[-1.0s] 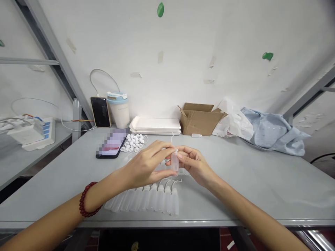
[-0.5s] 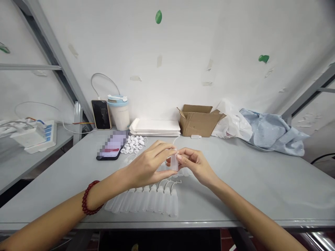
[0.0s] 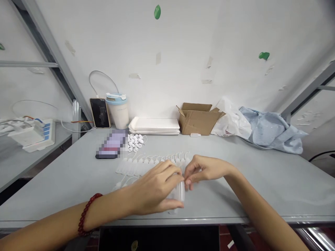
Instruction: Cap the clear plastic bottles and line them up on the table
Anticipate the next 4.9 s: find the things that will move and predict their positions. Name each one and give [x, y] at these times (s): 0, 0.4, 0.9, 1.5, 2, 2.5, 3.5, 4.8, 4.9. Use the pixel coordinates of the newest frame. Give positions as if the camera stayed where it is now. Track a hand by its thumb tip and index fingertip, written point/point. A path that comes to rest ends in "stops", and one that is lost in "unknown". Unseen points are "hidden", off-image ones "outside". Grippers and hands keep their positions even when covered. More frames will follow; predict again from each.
clear plastic bottle: [180, 191] [182, 206] [182, 203] [180, 199] stops
clear plastic bottle: [195, 135] [195, 135] [195, 135] [195, 135] [193, 135] [191, 138] [170, 157] [178, 156] [180, 159]
white needle-tip cap: hidden hidden hidden hidden [147, 131] [156, 139] [165, 159] [176, 151] [177, 151]
left hand: [184, 207]/[183, 184] [185, 224]/[181, 199] [187, 219]/[179, 195] [144, 137]/[143, 139] [146, 132]/[148, 134] [157, 137]/[156, 139] [170, 156]/[171, 160] [170, 156]/[171, 158] [171, 156]/[173, 155]
right hand: [187, 185]/[186, 188] [196, 181]/[196, 185] [192, 147]/[192, 151] [201, 137]/[195, 138] [204, 138]/[196, 138] [193, 142]/[189, 136] [173, 164]/[177, 164] [177, 158]/[175, 154] [179, 155]/[176, 153]

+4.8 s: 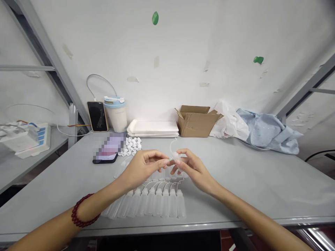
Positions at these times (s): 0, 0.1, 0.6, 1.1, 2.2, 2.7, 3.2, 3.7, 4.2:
clear plastic bottle: [177, 160] [180, 163] [183, 171] [190, 205] stops
white needle-tip cap: [175, 155] [177, 155] [180, 160] hidden [185, 192] stops
clear plastic bottle: hidden hidden hidden hidden [189, 168] [191, 168] [186, 155] [172, 167] [173, 167]
white needle-tip cap: hidden hidden hidden hidden hidden hidden [153, 148] [162, 156] [166, 164]
left hand: [170, 160]/[171, 162] [171, 160]/[172, 158] [185, 180]/[189, 165] [193, 223]/[193, 199] [139, 148]/[141, 151] [140, 150]/[142, 152] [156, 151]/[154, 151] [164, 158]/[168, 156] [166, 166]/[172, 164]
right hand: [176, 161]/[174, 157] [178, 158]/[176, 156] [182, 165]/[178, 165] [195, 176]/[200, 180] [187, 163]/[197, 171] [188, 164]/[196, 171] [182, 155]/[186, 157] [174, 172]/[171, 167] [175, 165]/[172, 167]

